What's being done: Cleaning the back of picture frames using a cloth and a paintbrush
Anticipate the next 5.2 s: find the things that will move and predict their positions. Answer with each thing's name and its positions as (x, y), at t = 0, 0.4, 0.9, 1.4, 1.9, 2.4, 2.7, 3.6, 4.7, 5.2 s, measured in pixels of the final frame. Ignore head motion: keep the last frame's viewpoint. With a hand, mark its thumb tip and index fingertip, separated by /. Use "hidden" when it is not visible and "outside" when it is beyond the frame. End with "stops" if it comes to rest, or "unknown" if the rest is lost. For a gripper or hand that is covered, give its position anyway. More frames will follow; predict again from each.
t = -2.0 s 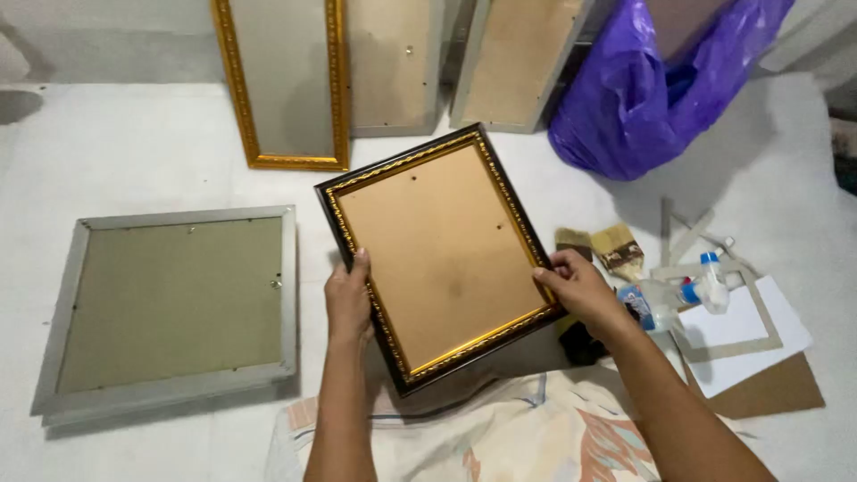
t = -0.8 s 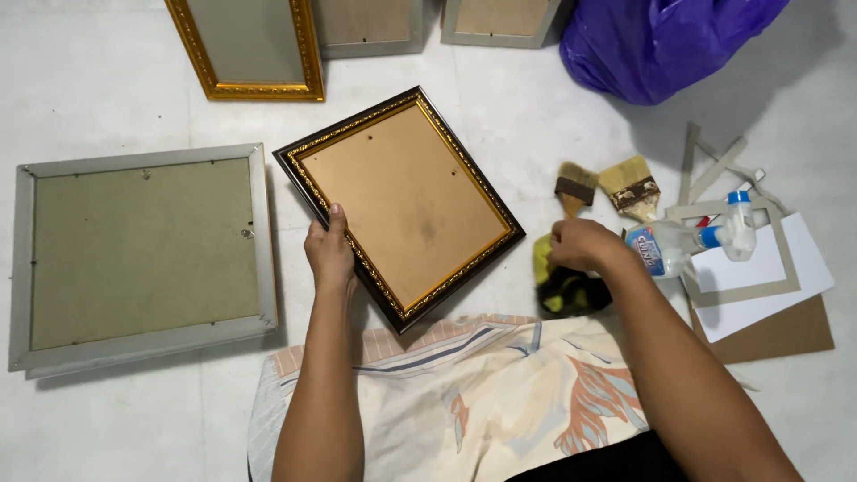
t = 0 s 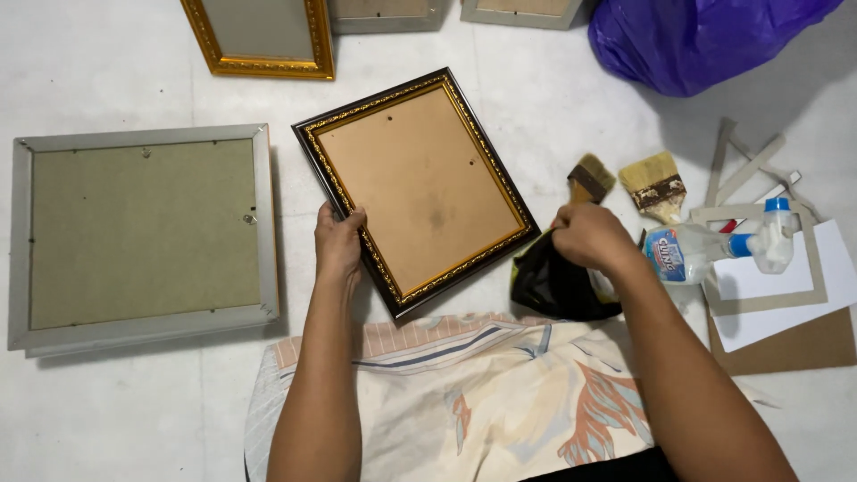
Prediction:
black and gold picture frame: (416, 193) (406, 191) (393, 189) (381, 189) (385, 196) (391, 210) (390, 201) (382, 209) stops
yellow and black cloth: (560, 281) (516, 241) (496, 253) (515, 253) stops
left hand: (364, 212)/(341, 198) (370, 195)/(359, 193) (354, 219)/(337, 202) (338, 218)/(323, 199) (339, 232)/(342, 231) (341, 240)/(345, 238) (339, 237)/(338, 241) (337, 238)/(325, 240) stops
right hand: (560, 243)/(557, 239) (543, 190)/(531, 194) (533, 247)/(517, 211) (583, 220)/(575, 191) (801, 373)/(786, 344) outside/(693, 461) outside/(686, 454) unknown

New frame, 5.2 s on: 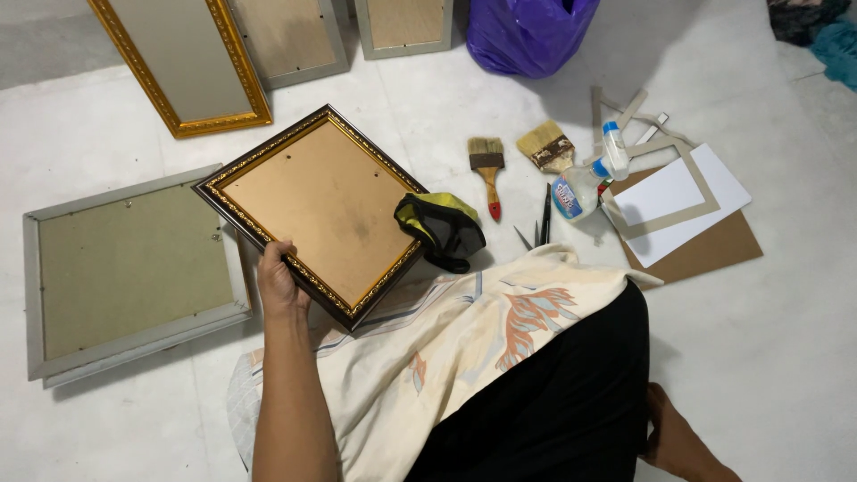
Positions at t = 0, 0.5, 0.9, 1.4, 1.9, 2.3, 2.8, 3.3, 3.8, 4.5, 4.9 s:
black and gold picture frame: (321, 214) (321, 210) (321, 211) (320, 210) (323, 204) (333, 187) (341, 191) (349, 196) (391, 203) (363, 193) (352, 199)
yellow and black cloth: (441, 229) (441, 229) (441, 229) (441, 229) (437, 225) (400, 240) (401, 204) (357, 225) (405, 115) (338, 230) (353, 184)
left hand: (287, 245)/(277, 245) (287, 242)/(277, 241) (287, 240)/(274, 241) (285, 237)/(280, 242) (286, 234)/(274, 237) (296, 220)/(291, 219) (305, 223)/(298, 220) (296, 200)/(295, 191) (328, 216)/(338, 209) (283, 206)/(296, 195) (272, 217)/(282, 203)

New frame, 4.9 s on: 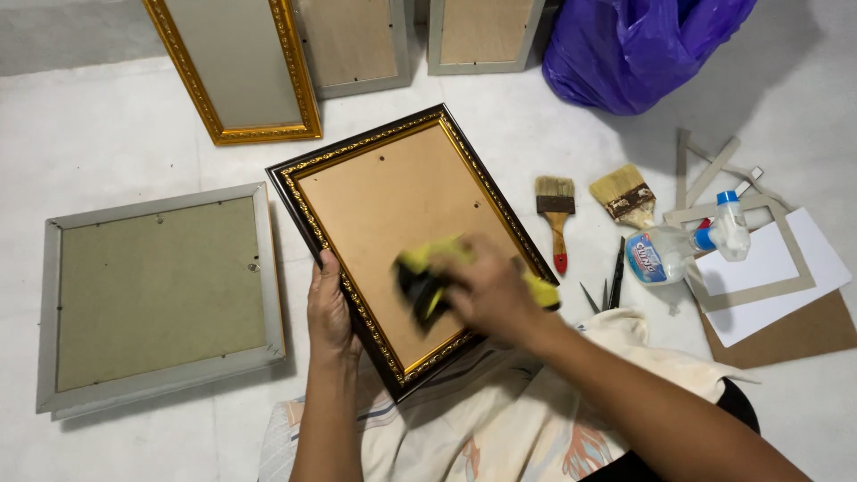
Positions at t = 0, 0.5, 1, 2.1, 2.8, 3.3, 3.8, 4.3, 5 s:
black and gold picture frame: (412, 246) (345, 234) (328, 226) (339, 214) (345, 207) (402, 231) (456, 263) (404, 234) (401, 238)
yellow and black cloth: (453, 277) (502, 234) (558, 270) stops
paintbrush with red-tipped handle: (556, 217) (556, 217) (552, 215) (528, 196) (492, 239) (524, 210) (534, 177) (415, 307) (416, 295)
left hand: (325, 261)/(336, 243) (269, 258)/(285, 247) (239, 262)/(264, 238) (298, 252)/(304, 246) (307, 256)/(301, 255) (349, 260)/(341, 268) (389, 266)/(390, 284) (318, 239)/(360, 231) (318, 246)/(348, 241)
right hand: (451, 287)/(435, 262) (517, 241)/(509, 224) (529, 260)/(549, 237) (536, 187)/(534, 191) (497, 227)/(502, 229) (527, 197)/(532, 200) (545, 178)/(555, 176) (433, 326)/(429, 309) (439, 306)/(437, 294)

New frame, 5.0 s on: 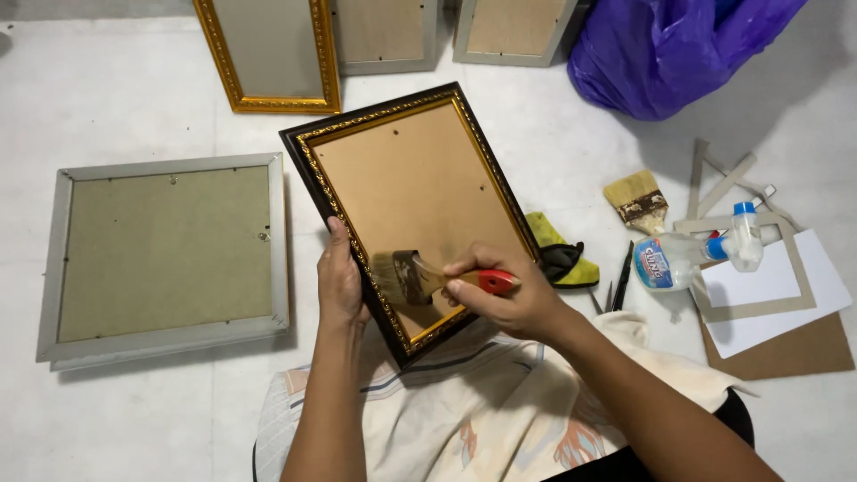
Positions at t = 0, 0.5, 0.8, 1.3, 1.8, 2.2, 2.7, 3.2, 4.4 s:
black and gold picture frame: (418, 221) (426, 213) (431, 226) (446, 232) (433, 220) (444, 213) (432, 209) (434, 207) (447, 223)
paintbrush with red-tipped handle: (434, 277) (474, 246) (509, 220) (460, 226) (451, 228) (449, 225) (439, 218) (444, 218) (455, 227)
cream patterned sheet: (482, 412) (482, 412) (482, 412) (482, 412) (482, 412) (482, 412) (492, 409) (504, 407) (511, 394)
left hand: (336, 219)/(363, 219) (342, 223)/(367, 220) (341, 223)/(367, 216) (368, 212)/(395, 209) (391, 227)/(379, 220) (390, 239)/(373, 226) (380, 237)/(373, 227) (383, 235)/(378, 224) (396, 239)/(382, 225)
right hand: (454, 291)/(453, 279) (491, 253)/(487, 240) (522, 223)/(521, 211) (485, 228)/(480, 210) (484, 223)/(480, 214) (561, 201)/(585, 185) (725, 381)/(711, 370) (801, 427)/(788, 425) (503, 243)/(502, 220)

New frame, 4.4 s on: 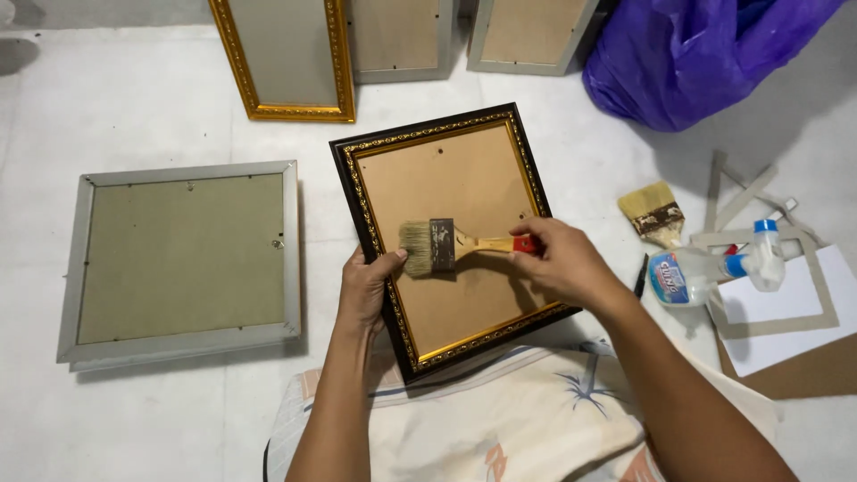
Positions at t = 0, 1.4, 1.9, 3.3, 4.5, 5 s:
black and gold picture frame: (455, 241) (497, 265) (487, 260) (453, 250) (373, 183) (417, 167)
paintbrush with red-tipped handle: (463, 245) (506, 162) (584, 155) (655, 114) (548, 221) (530, 277)
left hand: (404, 257)/(390, 242) (453, 285)/(442, 278) (440, 284)/(431, 274) (389, 270)/(372, 276) (326, 236)/(329, 220) (357, 234)/(368, 216)
right hand: (511, 263)/(510, 239) (559, 165)/(541, 152) (625, 147)/(615, 145) (685, 126)/(685, 111) (566, 193)/(554, 200) (515, 204)/(524, 223)

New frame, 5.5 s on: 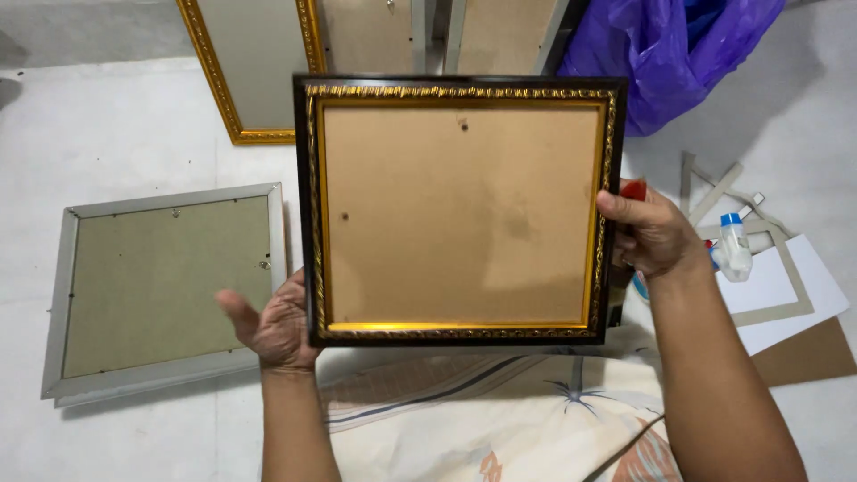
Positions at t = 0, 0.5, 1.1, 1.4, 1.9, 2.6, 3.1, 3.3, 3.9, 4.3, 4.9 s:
black and gold picture frame: (461, 212) (414, 236) (380, 215) (388, 224) (333, 181) (333, 174) (341, 177) (339, 179) (349, 185) (362, 192) (349, 191)
paintbrush with red-tipped handle: (627, 248) (596, 248) (597, 131) (581, 133) (546, 191) (496, 254) (422, 325) (434, 311) (551, 192) (414, 306) (446, 261)
left hand: (225, 295)/(308, 258) (293, 259)/(309, 274) (279, 249)/(293, 263) (289, 250)/(302, 267) (234, 251)/(267, 261) (245, 245)/(288, 257) (249, 246)/(293, 263) (248, 244)/(292, 261) (256, 242)/(296, 265) (286, 245)/(315, 269) (283, 241)/(307, 263)
right hand: (599, 198)/(616, 210) (547, 215)/(538, 218) (634, 148)/(619, 131) (620, 156)/(608, 132) (566, 202)/(559, 187) (515, 232)/(507, 242) (436, 309)/(431, 313) (443, 296)/(438, 298) (576, 194)/(564, 187) (432, 311)/(416, 300) (454, 274)/(443, 263)

